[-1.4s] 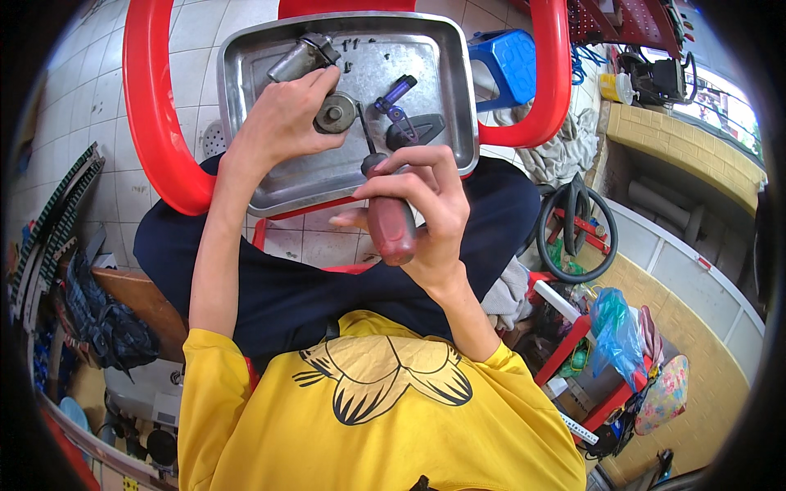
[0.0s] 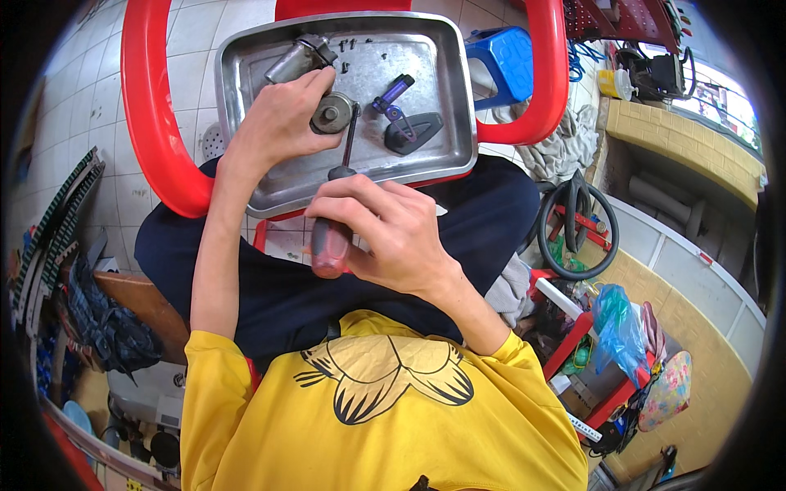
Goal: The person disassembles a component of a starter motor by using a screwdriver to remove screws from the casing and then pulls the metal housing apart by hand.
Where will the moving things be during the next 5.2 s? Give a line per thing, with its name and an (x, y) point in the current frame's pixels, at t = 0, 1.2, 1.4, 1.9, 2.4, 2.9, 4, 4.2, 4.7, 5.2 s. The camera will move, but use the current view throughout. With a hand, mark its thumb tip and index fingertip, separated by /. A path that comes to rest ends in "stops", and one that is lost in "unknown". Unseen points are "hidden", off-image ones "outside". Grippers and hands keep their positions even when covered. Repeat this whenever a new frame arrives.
red and black screwdriver: (335, 209) (407, 68) (398, 68) (409, 46) (441, 94) hidden (459, 78) stops
grimy grey starter motor: (332, 113) (327, 108) (325, 110) (328, 105) (341, 101) (337, 98) stops
small dark screw: hidden (353, 103) (352, 104) (369, 87) (355, 60) stops
left hand: (335, 126)/(325, 86) (335, 122)/(319, 84) (335, 122)/(319, 86) (328, 122)/(331, 80) (335, 121)/(353, 76) (352, 112)/(358, 80) (321, 110)/(332, 75) (324, 111)/(332, 75) (329, 114)/(325, 82) (328, 115)/(332, 87)
right hand: (335, 238)/(317, 212) (375, 111)/(366, 95) (362, 117)/(356, 99) (381, 95)/(374, 83) (405, 126)/(413, 105) (436, 28)/(456, 3) (472, 63)/(484, 56) (467, 66)/(480, 56) (458, 65)/(475, 54) (468, 63)/(483, 52)

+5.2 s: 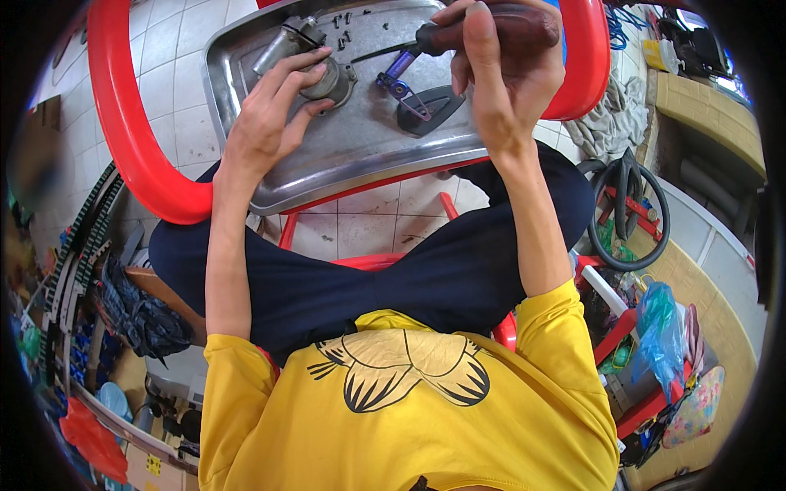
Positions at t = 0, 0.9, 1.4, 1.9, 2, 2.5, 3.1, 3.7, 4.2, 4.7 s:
red and black screwdriver: (452, 36) (449, 33) (439, 42) (441, 42) (441, 42) (436, 38) (426, 100) (405, 166) stops
grimy grey starter motor: (325, 81) (326, 84) (326, 87) (330, 88) (331, 86) (330, 89) (354, 120) (351, 118) stops
left hand: (324, 100)/(319, 70) (301, 99)/(307, 79) (310, 104)/(308, 75) (320, 105)/(305, 68) (320, 103)/(305, 68) (321, 107)/(306, 72) (351, 147)/(333, 99) (348, 141)/(344, 99) (346, 139)/(345, 92) (342, 134)/(338, 102)
right hand: (463, 17)/(484, 2) (455, 13)/outside (443, 21)/(471, 1) (446, 19)/outside (443, 21)/outside (432, 21)/outside (361, 151)/(443, 44) (383, 178)/(413, 148) (386, 183)/(408, 158) (398, 184)/(409, 157)

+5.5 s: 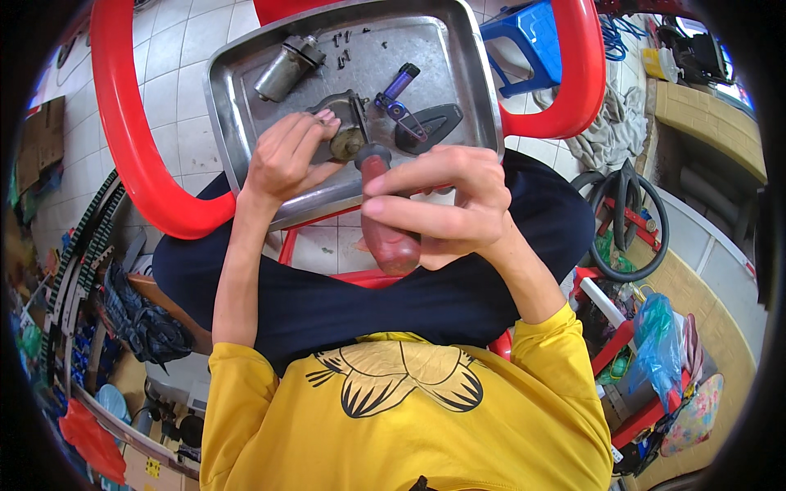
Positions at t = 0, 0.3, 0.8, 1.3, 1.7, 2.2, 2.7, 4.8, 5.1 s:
red and black screwdriver: (382, 190) (377, 197) (373, 196) (372, 112) (316, 9) (335, 38) (303, 34) (340, 10) (331, 22)
grimy grey starter motor: (345, 137) (346, 137) (346, 136) (335, 125) (314, 108) (293, 111) (300, 105) (315, 95) (312, 104)
left hand: (337, 155)/(332, 126) (339, 153)/(332, 125) (338, 156)/(331, 125) (340, 140)/(317, 116) (320, 125)/(296, 93) (297, 129)/(270, 91) (300, 116)/(278, 81) (303, 107)/(303, 64) (309, 124)/(306, 77)
right hand: (378, 226)/(367, 211) (366, 230)/(348, 231) (374, 226)/(343, 234) (346, 145)/(342, 97) (259, 26)/outside (295, 22)/outside (250, 8)/outside outside outside

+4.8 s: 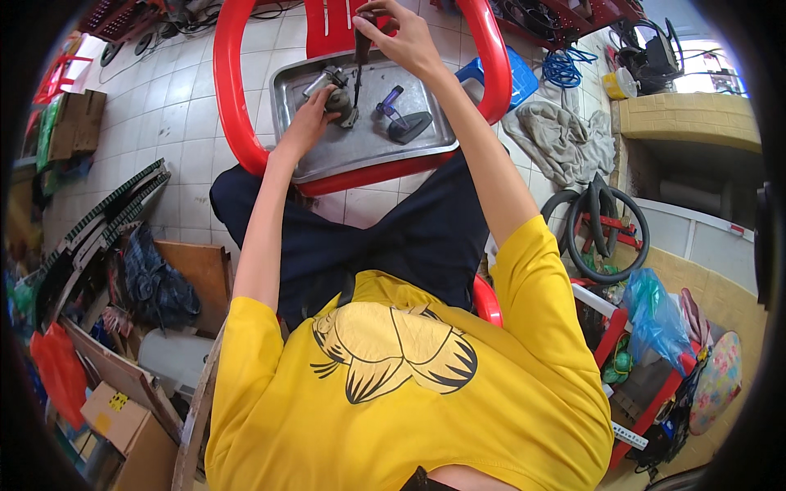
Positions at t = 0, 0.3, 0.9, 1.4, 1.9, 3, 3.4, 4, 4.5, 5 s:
left hand: (330, 114)/(334, 85) (335, 120)/(336, 90) (318, 124)/(337, 90) (329, 124)/(338, 89) (329, 122)/(339, 88) (330, 122)/(340, 88) (330, 119)/(339, 87) (329, 118)/(339, 86) (332, 119)/(343, 86) (336, 119)/(340, 88)
right hand: (349, 26)/(361, 14) (355, 24)/(358, 16) (340, 16)/(348, 7) (351, 32)/(346, 22) (361, 28)/(353, 21) (361, 48)/(352, 28) (368, 30)/(364, 14) (367, 23)/(366, 15) (368, 22)/(370, 14) (363, 25)/(364, 16)

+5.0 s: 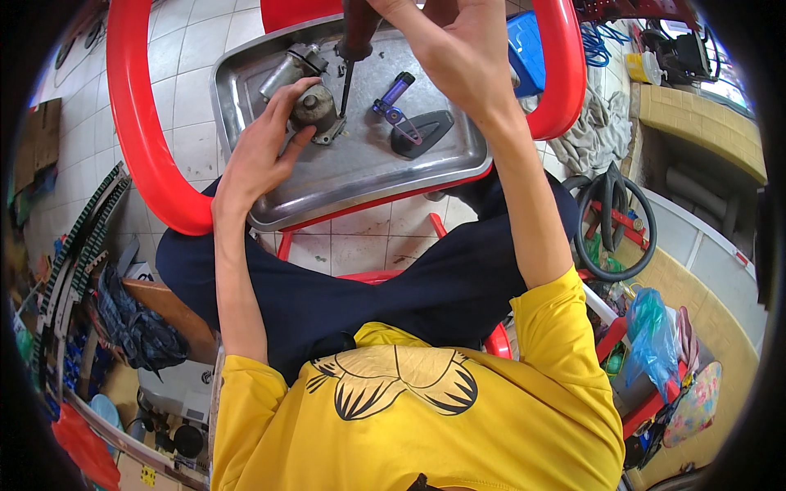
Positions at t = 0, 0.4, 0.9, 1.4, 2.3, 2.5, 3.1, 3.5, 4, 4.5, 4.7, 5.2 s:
red and black screwdriver: (356, 34) (350, 36) (349, 44) (341, 38) (350, 45) (354, 39) (347, 39) (354, 39) (345, 52) (343, 55) (355, 46) (345, 47)
right hand: outside outside outside outside outside outside outside outside outside (301, 1)/outside outside outside

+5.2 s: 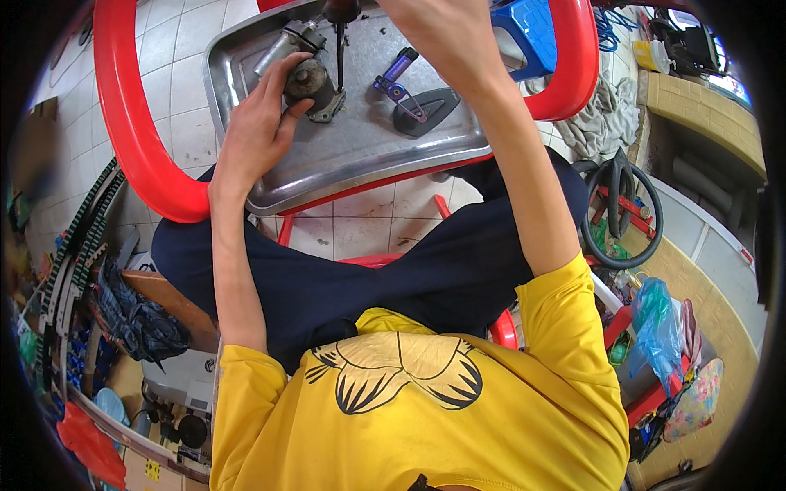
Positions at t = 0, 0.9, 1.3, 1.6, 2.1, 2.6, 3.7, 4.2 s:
red and black screwdriver: (341, 15) (353, 15) (353, 15) (348, 13) (350, 7) outside outside outside

